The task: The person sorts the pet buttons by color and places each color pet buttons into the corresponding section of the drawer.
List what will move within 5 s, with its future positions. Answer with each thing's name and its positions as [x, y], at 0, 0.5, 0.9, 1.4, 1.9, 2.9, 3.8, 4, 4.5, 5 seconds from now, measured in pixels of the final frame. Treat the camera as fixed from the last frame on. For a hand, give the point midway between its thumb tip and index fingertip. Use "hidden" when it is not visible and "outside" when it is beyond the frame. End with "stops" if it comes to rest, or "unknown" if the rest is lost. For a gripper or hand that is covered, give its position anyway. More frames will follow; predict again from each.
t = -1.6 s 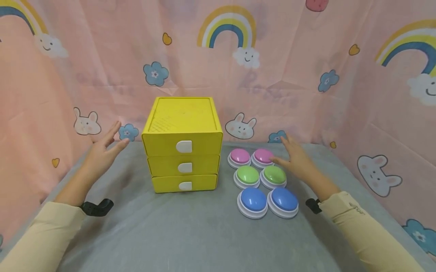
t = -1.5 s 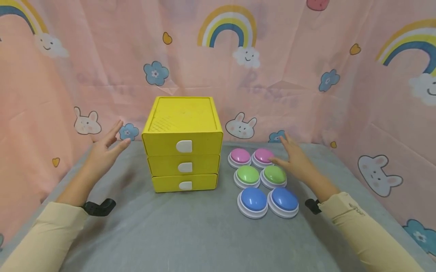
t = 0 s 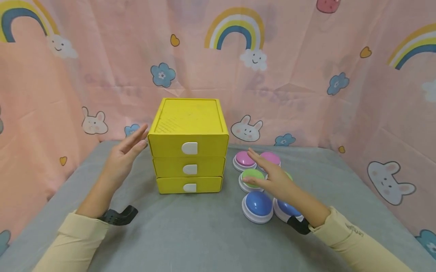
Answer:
yellow drawer with white handle: [189, 146] [189, 146] [189, 146] [189, 146] [189, 146] [189, 146] [189, 146] [189, 147] [189, 153] [187, 160]
right hand: [251, 163] [245, 169] [236, 173] [224, 167] [210, 167] [201, 150] [198, 147] [197, 148] [197, 157] [196, 167]

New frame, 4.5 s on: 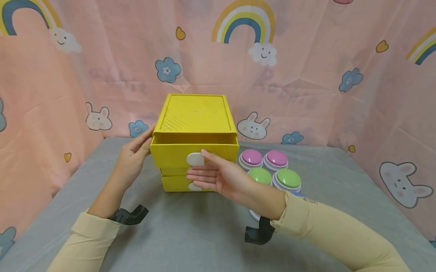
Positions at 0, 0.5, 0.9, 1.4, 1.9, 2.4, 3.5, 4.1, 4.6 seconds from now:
yellow drawer with white handle: [195, 153] [194, 160] [193, 166] [193, 172] [192, 179] [192, 184] stops
right hand: [204, 157] [203, 167] [202, 175] [202, 182] [201, 191] [201, 198] [268, 146] [259, 137] [257, 143]

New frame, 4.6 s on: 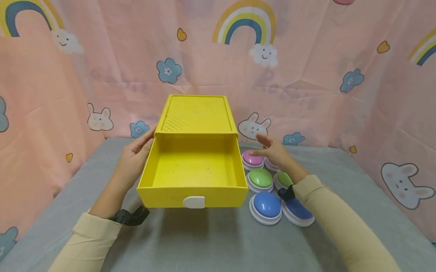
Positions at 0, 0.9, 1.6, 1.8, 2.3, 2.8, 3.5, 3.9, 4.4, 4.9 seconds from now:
pink pet button: [252, 160] [252, 159] [254, 155] [256, 149] [260, 140] [267, 125] [237, 128] [216, 137] [194, 153] [178, 165]
right hand: [258, 143] [257, 153] [258, 151] [261, 144] [264, 136] [273, 122] [243, 123] [223, 132] [200, 147] [183, 158]

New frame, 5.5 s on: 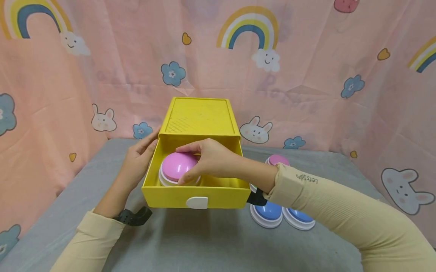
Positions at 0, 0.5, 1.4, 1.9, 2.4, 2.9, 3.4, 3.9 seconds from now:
right hand: [183, 164] [183, 166] [199, 153] [247, 131] [276, 128] [289, 138] [290, 148] [289, 154]

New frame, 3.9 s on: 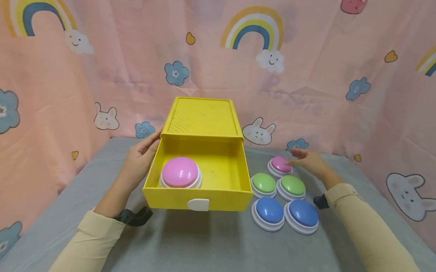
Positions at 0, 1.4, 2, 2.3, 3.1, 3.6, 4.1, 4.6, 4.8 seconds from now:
pink pet button: [280, 166] [282, 156] [275, 144] [272, 143] [256, 142] [240, 146] [225, 150] [221, 156] [220, 159]
right hand: [292, 156] [288, 152] [283, 140] [280, 139] [265, 136] [249, 139] [235, 144] [230, 151] [228, 155]

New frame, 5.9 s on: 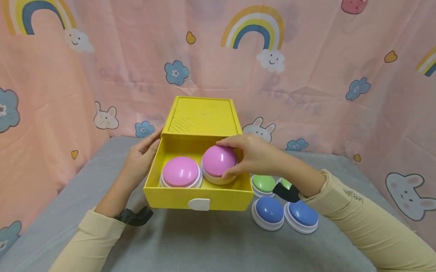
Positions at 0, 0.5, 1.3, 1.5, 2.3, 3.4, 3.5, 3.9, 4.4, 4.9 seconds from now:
yellow drawer with white handle: [199, 187] [199, 187] [199, 187] [199, 187] [199, 187] [200, 187] [199, 187] [199, 185] [199, 181] [199, 175]
right hand: [225, 161] [225, 160] [225, 159] [227, 152] [223, 220] [208, 206] [208, 205] [208, 202] [207, 197] [207, 188]

